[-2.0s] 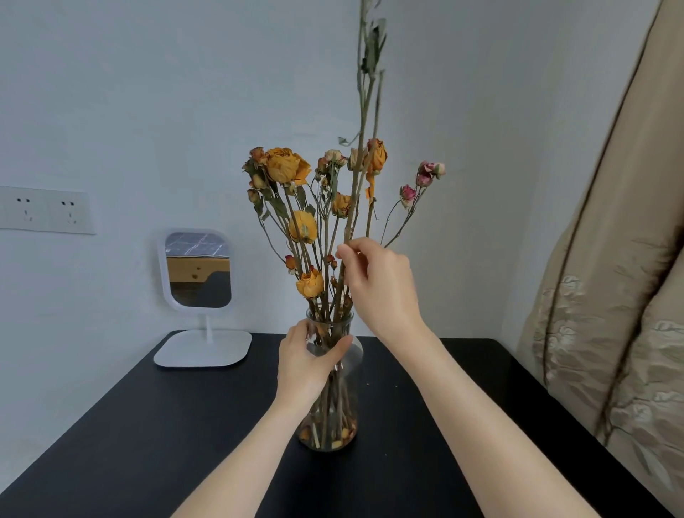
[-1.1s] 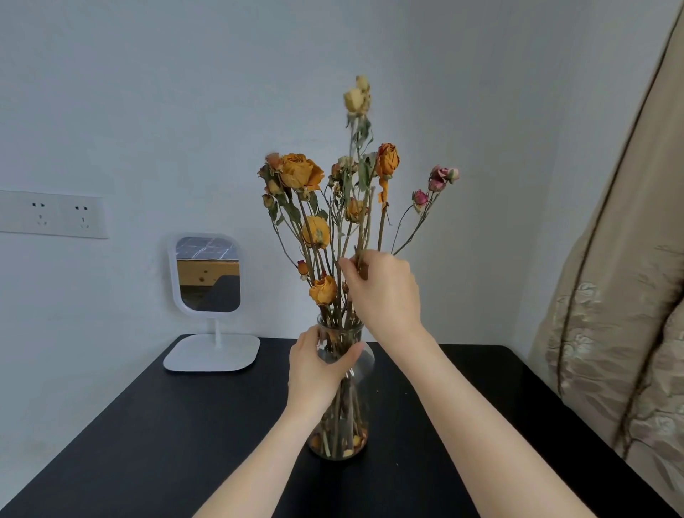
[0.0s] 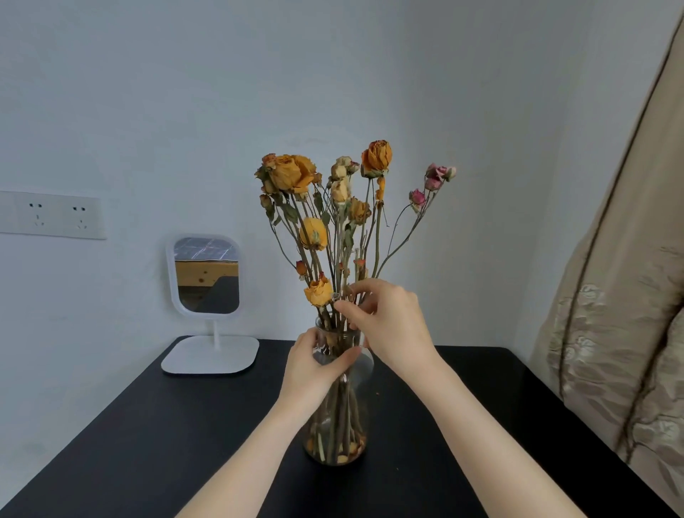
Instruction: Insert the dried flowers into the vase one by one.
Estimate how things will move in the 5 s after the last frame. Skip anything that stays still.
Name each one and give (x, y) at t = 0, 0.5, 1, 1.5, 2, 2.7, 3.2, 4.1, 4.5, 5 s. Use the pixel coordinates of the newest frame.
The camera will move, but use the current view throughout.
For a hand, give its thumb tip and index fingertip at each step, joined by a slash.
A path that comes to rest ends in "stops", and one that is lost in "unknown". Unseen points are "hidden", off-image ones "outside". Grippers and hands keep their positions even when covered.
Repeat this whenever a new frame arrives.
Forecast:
pale yellow dried flower stem with leaves: (340, 267) (301, 267) (301, 267) (301, 267) (301, 267) (297, 265) (296, 266) (295, 266) (298, 267) (347, 275)
bouquet of dried roses: (340, 235) (340, 235) (328, 231) stops
left hand: (362, 345)/(343, 335) (346, 349)/(330, 317) (347, 359)/(328, 319) (346, 348)/(326, 313) (322, 301)/(306, 298) (320, 313)/(318, 314) (304, 317)/(307, 304) (325, 308)/(324, 306) (324, 307)/(327, 306) (328, 318)/(324, 325)
right hand: (338, 295)/(345, 284) (379, 300)/(375, 303) (344, 309)/(343, 312) (340, 312)/(340, 312) (370, 285)/(377, 279) (344, 301)/(346, 314) (364, 305)/(354, 297) (346, 311)/(335, 318) (346, 312)/(340, 318) (353, 309)/(353, 313)

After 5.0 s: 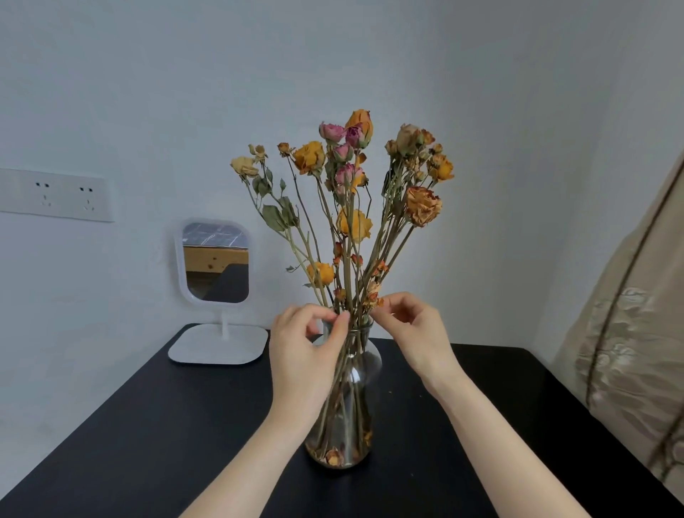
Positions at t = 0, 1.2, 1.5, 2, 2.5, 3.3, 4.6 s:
clear glass vase: (343, 396) (358, 400) stops
pale yellow dried flower stem with leaves: (307, 260) (307, 260) (307, 260) (365, 260) (364, 260) (364, 254) (419, 268)
bouquet of dried roses: (349, 220) (373, 226) stops
left hand: (346, 315)/(341, 322) (381, 340)/(345, 325) (355, 342)/(343, 305) (374, 314)/(357, 286) (376, 318)/(371, 297) (380, 309)/(376, 291) (344, 308)/(346, 304)
right hand: (372, 305)/(371, 309) (354, 336)/(357, 312) (376, 314)/(374, 304) (374, 297)/(367, 294) (379, 304)/(382, 309) (380, 304)/(374, 308) (385, 307)/(382, 310)

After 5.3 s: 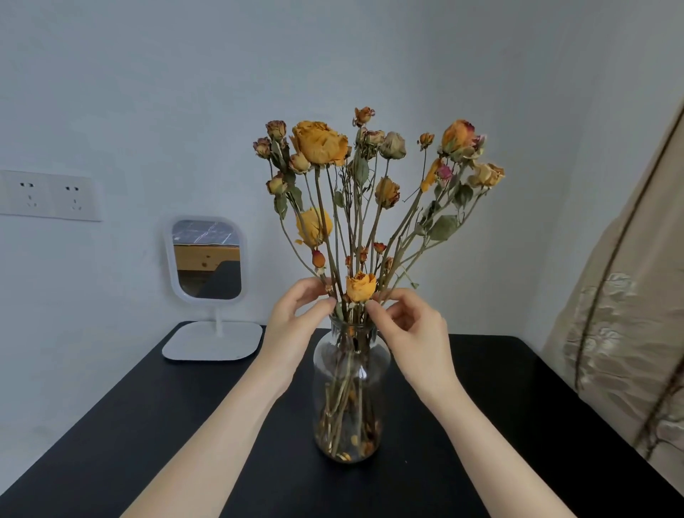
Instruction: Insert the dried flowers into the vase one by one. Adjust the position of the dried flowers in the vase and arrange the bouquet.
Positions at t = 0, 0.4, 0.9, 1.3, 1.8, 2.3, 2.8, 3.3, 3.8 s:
clear glass vase: (349, 391) (349, 391) (349, 391) (349, 391) (351, 387) (348, 356) (345, 305) (340, 308) (341, 309)
pale yellow dried flower stem with leaves: (406, 262) (405, 262) (402, 261) (402, 261) (401, 261) (404, 236) (389, 213) (380, 226) (372, 228)
bouquet of dried roses: (360, 215) (359, 215) (359, 215) (359, 215) (360, 212) (370, 185) (364, 174) (356, 191) (347, 195)
left hand: (335, 294)/(337, 280) (335, 290)/(335, 287) (353, 306)/(351, 282) (352, 319)/(338, 287) (366, 413)/(338, 340) (364, 385)/(338, 333) (359, 325)/(333, 288) (353, 326)/(331, 292) (353, 328)/(331, 297)
right hand: (369, 300)/(370, 297) (373, 300)/(371, 307) (368, 311)/(381, 292) (366, 314)/(374, 296) (350, 346)/(362, 321) (344, 316)/(346, 301) (343, 272)/(348, 262) (338, 280)/(343, 268) (336, 282)/(340, 270)

